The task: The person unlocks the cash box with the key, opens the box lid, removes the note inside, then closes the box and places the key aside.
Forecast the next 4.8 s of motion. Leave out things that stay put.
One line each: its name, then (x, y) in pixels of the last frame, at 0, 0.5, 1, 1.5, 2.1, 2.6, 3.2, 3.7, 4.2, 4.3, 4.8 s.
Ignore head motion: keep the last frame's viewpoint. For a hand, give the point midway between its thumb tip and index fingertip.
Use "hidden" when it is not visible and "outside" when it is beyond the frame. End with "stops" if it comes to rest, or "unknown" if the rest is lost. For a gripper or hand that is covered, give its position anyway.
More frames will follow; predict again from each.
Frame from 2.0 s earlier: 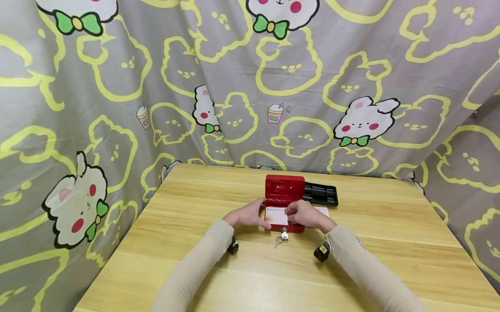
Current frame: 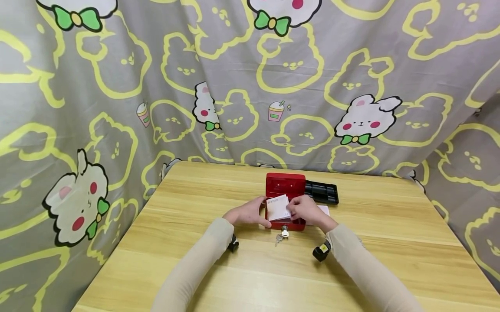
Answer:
folded white-orange banknote: (278, 207) (290, 203) (315, 201) (344, 204) (352, 213) (353, 218) stops
right hand: (288, 210) (302, 206) (328, 206) (356, 209) (364, 218) (365, 222) (339, 211) (303, 213) (292, 216) (291, 216) (288, 213)

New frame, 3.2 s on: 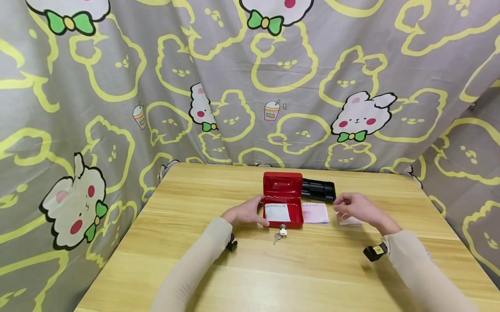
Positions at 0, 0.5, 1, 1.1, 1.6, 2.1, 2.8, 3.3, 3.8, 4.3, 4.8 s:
folded pale blue banknote: (277, 212) (277, 212) (277, 212) (277, 212) (276, 212) (275, 212) (274, 212) (274, 211) (275, 209) (287, 205) (308, 207)
right hand: (336, 209) (300, 211) (289, 215) (288, 214) (285, 211) (284, 208) (284, 205) (280, 206) (282, 211) (298, 207) (319, 209)

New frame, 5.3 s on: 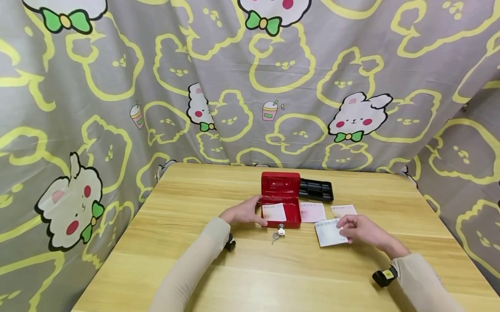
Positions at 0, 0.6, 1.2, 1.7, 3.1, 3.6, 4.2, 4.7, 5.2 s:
folded pale blue banknote: (330, 232) (321, 235) stops
folded white-orange banknote: (273, 212) (273, 212) (273, 212) (273, 212) (273, 213) (272, 211) (277, 209) (293, 204) (314, 210)
right hand: (340, 233) (331, 238) (312, 216) (287, 207) (281, 209) (279, 211) (285, 208) (304, 203) (326, 207)

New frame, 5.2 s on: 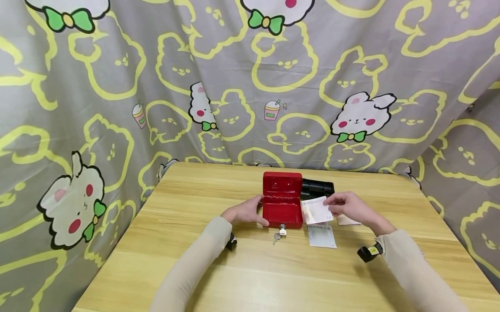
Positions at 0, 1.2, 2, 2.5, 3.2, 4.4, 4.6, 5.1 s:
folded white-orange banknote: (316, 211) (359, 235) stops
right hand: (328, 208) (369, 235) (339, 199) (316, 187) (311, 189) (315, 193) (316, 193) (321, 196)

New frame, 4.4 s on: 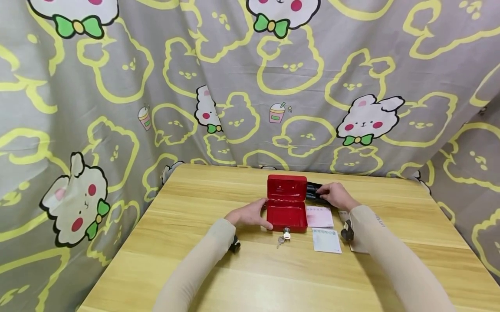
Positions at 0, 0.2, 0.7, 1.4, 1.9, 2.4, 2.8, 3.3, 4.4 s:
black plastic coin tray: (320, 193) (321, 193) (325, 195) (323, 206) (309, 210) (292, 211) (286, 211) stops
right hand: (320, 197) (321, 196) (327, 199) (324, 211) (310, 215) (293, 215) (285, 216) stops

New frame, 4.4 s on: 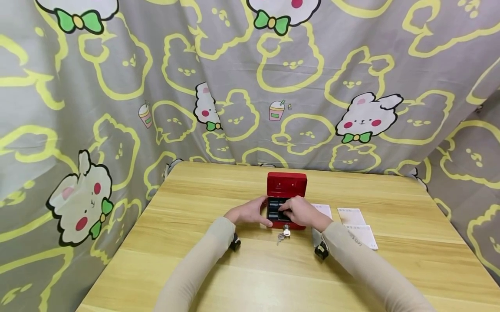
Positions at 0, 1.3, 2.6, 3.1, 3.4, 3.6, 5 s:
right hand: (282, 213) (282, 214) (285, 211) (305, 181) (312, 169) (308, 173) (304, 208)

